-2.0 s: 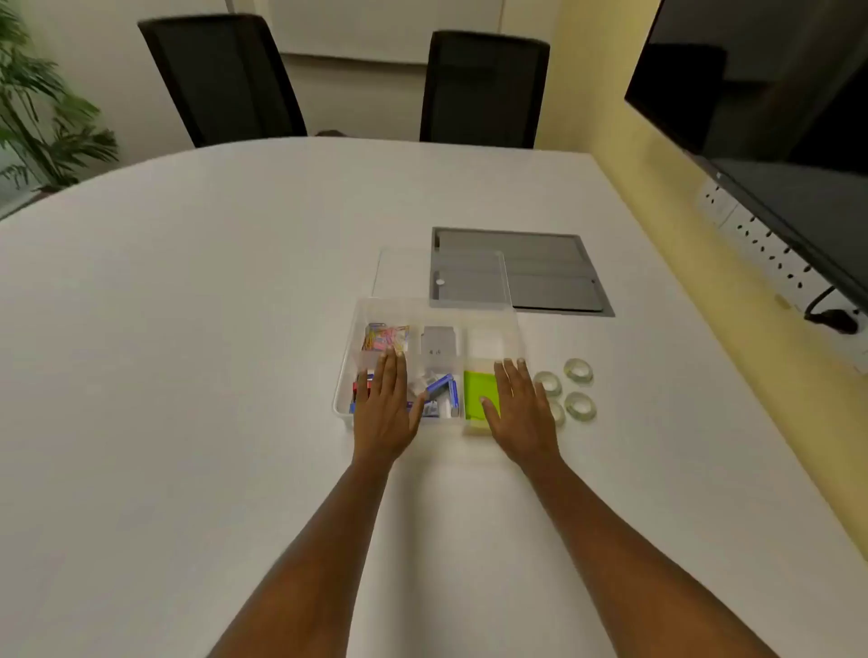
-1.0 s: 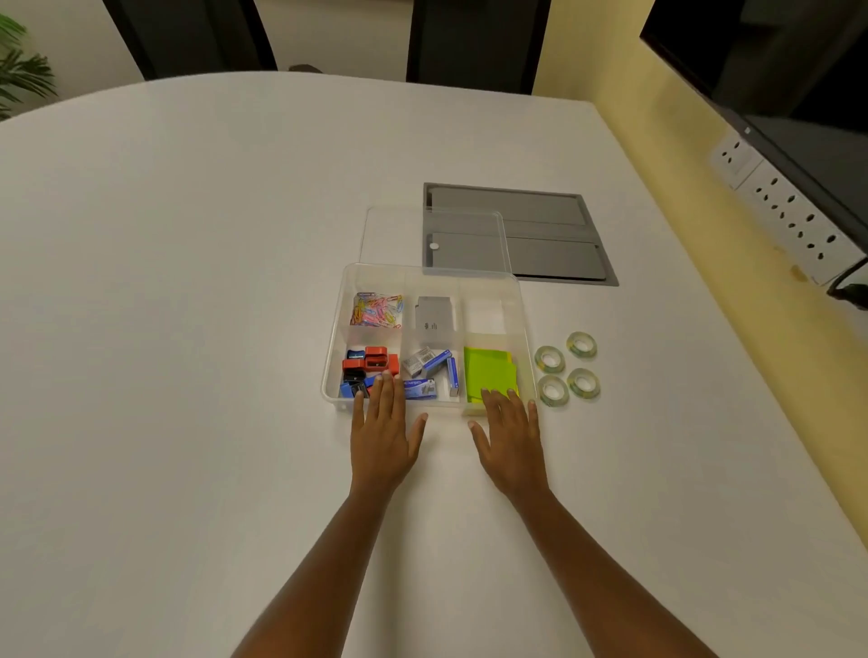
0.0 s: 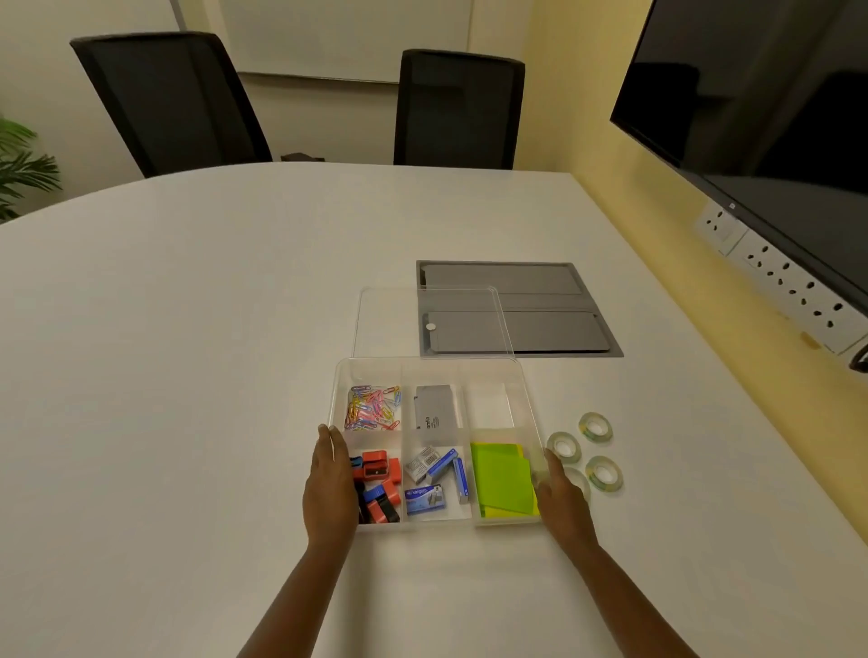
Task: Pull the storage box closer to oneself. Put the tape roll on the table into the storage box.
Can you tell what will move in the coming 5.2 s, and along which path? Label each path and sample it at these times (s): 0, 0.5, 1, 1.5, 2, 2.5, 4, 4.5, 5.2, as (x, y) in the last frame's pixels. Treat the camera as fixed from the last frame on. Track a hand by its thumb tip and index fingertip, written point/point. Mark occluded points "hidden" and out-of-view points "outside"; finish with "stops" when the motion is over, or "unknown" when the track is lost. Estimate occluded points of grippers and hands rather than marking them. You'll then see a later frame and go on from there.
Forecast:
clear plastic storage box with compartments: (437, 446) (451, 485) (486, 503) (516, 496) stops
small clear tape roll: (576, 482) (576, 482) (579, 487) (536, 440) (548, 461) stops
small clear tape roll: (604, 473) (604, 473) (604, 473) (604, 473) (602, 468) (551, 437) stops
small clear tape roll: (595, 427) (595, 427) (595, 427) (595, 427) (595, 427) (595, 427) (595, 427) (595, 437) (514, 409)
left hand: (347, 459)/(335, 422) (350, 504)/(331, 461) (361, 517)/(332, 471) (360, 510)/(333, 470) (366, 499)/(347, 465) (444, 480)/(411, 453) (451, 474)/(413, 462) (451, 489)/(411, 450) (448, 489)/(410, 450)
right hand: (545, 482)/(549, 447) (556, 518)/(561, 487) (570, 506)/(565, 484) (521, 439)/(518, 429) (585, 472)/(597, 451) (532, 438)/(529, 414) (559, 414)/(551, 401) (596, 448)/(598, 438) (508, 416)/(505, 402)

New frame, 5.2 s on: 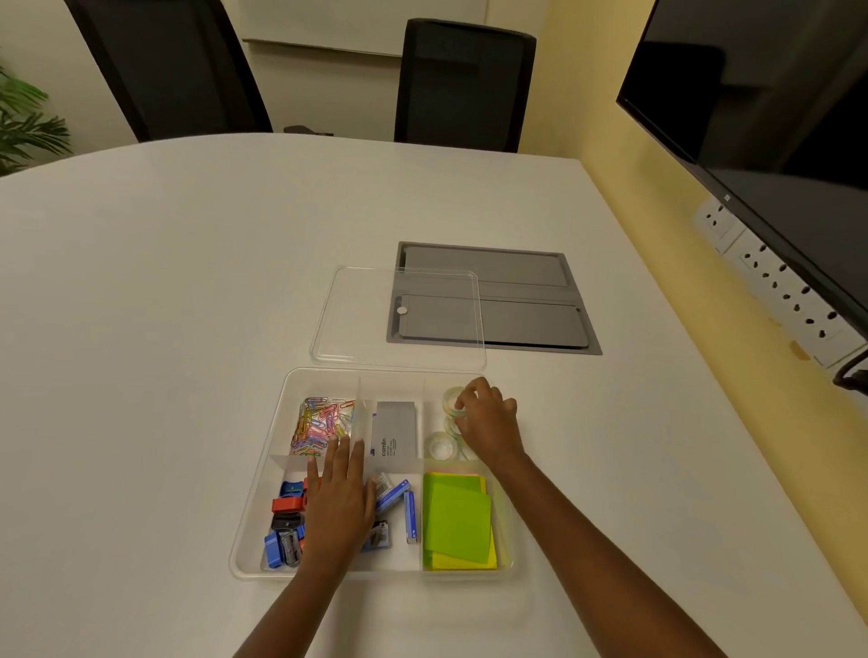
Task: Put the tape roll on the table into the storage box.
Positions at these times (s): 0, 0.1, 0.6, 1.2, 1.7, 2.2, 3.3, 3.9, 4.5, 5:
small clear tape roll: (482, 459) (479, 459) (468, 457) (467, 489) (455, 486) hidden hidden hidden (471, 482) (471, 482)
small clear tape roll: (456, 402) (452, 410) (453, 432) (453, 432) (453, 432) (444, 430) (460, 429) (469, 430) stops
left hand: (372, 480)/(354, 436) (374, 478)/(356, 438) (375, 480)/(359, 456) (332, 475)/(310, 444) (305, 486)/(298, 442) (306, 488)/(301, 446) (307, 487)/(302, 451) (307, 484)/(303, 460) (311, 482)/(303, 460) (304, 489)/(303, 454)
right hand: (462, 408)/(462, 393) (463, 407)/(458, 391) (493, 448)/(476, 436) (468, 479)/(476, 475) (480, 464)/(474, 469) (441, 463)/(445, 450) (438, 466)/(451, 443) (470, 471)/(456, 462) (489, 442)/(474, 430) (475, 446)/(474, 437)

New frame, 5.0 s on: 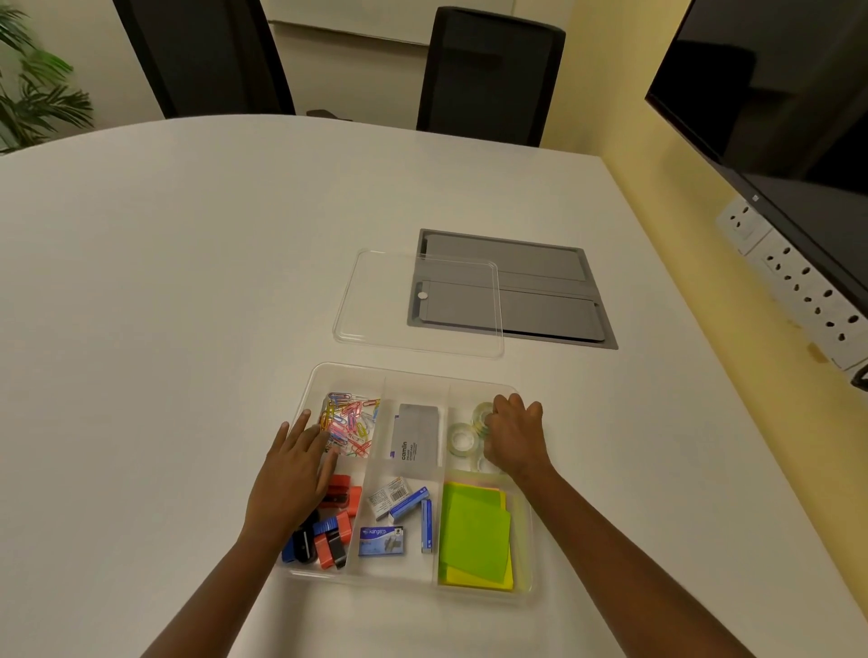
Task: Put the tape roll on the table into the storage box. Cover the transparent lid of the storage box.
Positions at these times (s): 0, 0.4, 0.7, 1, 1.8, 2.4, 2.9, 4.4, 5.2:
clear plastic storage box with compartments: (406, 480) (406, 480) (406, 480) (406, 480) (406, 480) (406, 480) (408, 480) (405, 443) (405, 443)
transparent plastic lid: (422, 301) (422, 301) (422, 301) (422, 301) (422, 301) (422, 301) (422, 301) (419, 293) (396, 217)
small clear tape roll: (483, 418) (471, 420) (474, 420) (477, 421) (485, 421) (483, 419) (480, 392) stops
left hand: (334, 455)/(327, 426) (338, 448)/(327, 429) (337, 450)/(326, 433) (337, 453)/(329, 428) (337, 449)/(329, 437) (336, 450)/(331, 434) (305, 440)/(288, 408) (309, 300)/(321, 322) (273, 272)/(307, 290)
right hand: (492, 429)/(491, 420) (475, 427)/(476, 423) (467, 444)/(459, 433) (458, 453)/(464, 412) (505, 439)/(494, 409) (483, 429)/(486, 423) (520, 468)/(527, 447) (506, 338)/(500, 349) (502, 270)/(494, 261)

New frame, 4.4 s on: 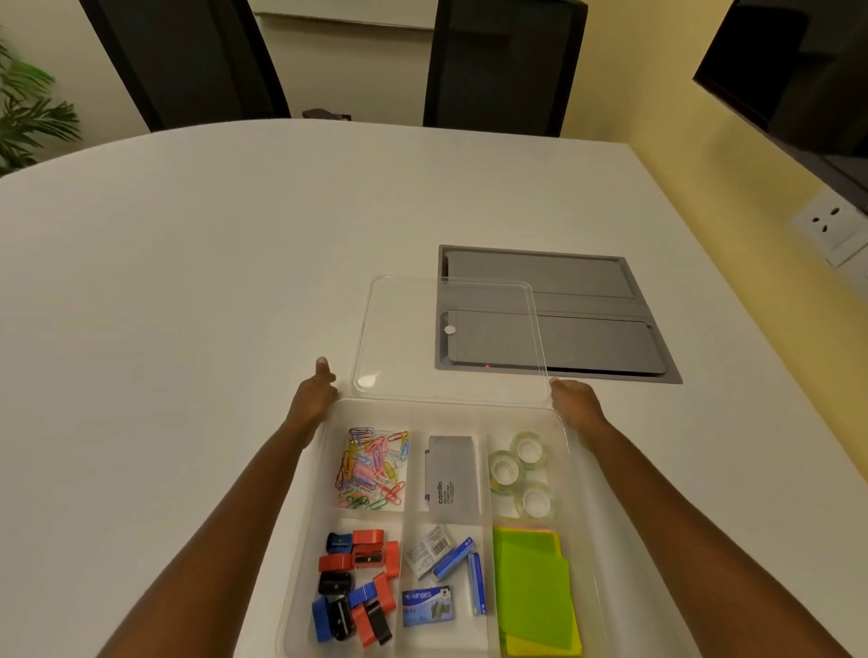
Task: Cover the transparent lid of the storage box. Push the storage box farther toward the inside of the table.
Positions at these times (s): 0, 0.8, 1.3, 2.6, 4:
transparent plastic lid: (452, 339) (424, 259) (402, 392) (439, 550) (445, 569)
left hand: (321, 357)/(337, 375) (277, 330)/(319, 340) (271, 359)/(325, 374) (302, 479)/(308, 502) (293, 569)/(292, 553)
right hand: (554, 384)/(549, 399) (557, 315)/(545, 302) (592, 359)/(579, 335) (599, 513)/(600, 484) (600, 624)/(588, 636)

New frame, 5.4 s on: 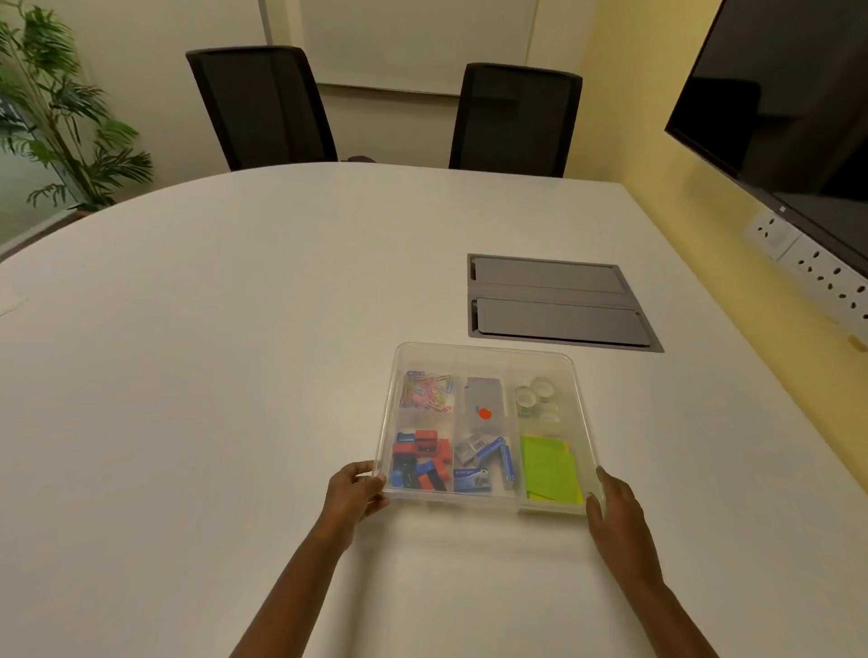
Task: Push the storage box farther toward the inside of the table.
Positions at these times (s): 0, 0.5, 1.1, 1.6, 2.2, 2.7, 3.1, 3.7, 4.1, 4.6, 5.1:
clear plastic storage box with compartments: (483, 431) (486, 431) (486, 429) (487, 429) (486, 430) (484, 429) (486, 428) (487, 409) (488, 386) stops
transparent plastic lid: (484, 419) (485, 422) (485, 427) (485, 428) (485, 430) (485, 426) (485, 422) (485, 402) (487, 379) stops
left hand: (382, 479)/(377, 468) (402, 393)/(390, 388) (395, 366)/(399, 371) (397, 364)/(399, 366) (408, 339)/(413, 356) (402, 357)/(403, 365) (390, 425)/(395, 430) (394, 404)/(398, 410) (403, 379)/(407, 387) (458, 395)/(446, 365) (491, 435)/(468, 404)
right hand: (593, 499)/(602, 473) (573, 406)/(584, 391) (567, 356)/(557, 369) (566, 357)/(554, 371) (566, 357)/(552, 375) (567, 382)/(563, 391) (586, 456)/(582, 456) (586, 433)/(578, 440) (583, 406)/(576, 415) (518, 399)/(527, 370) (490, 442)/(503, 410)

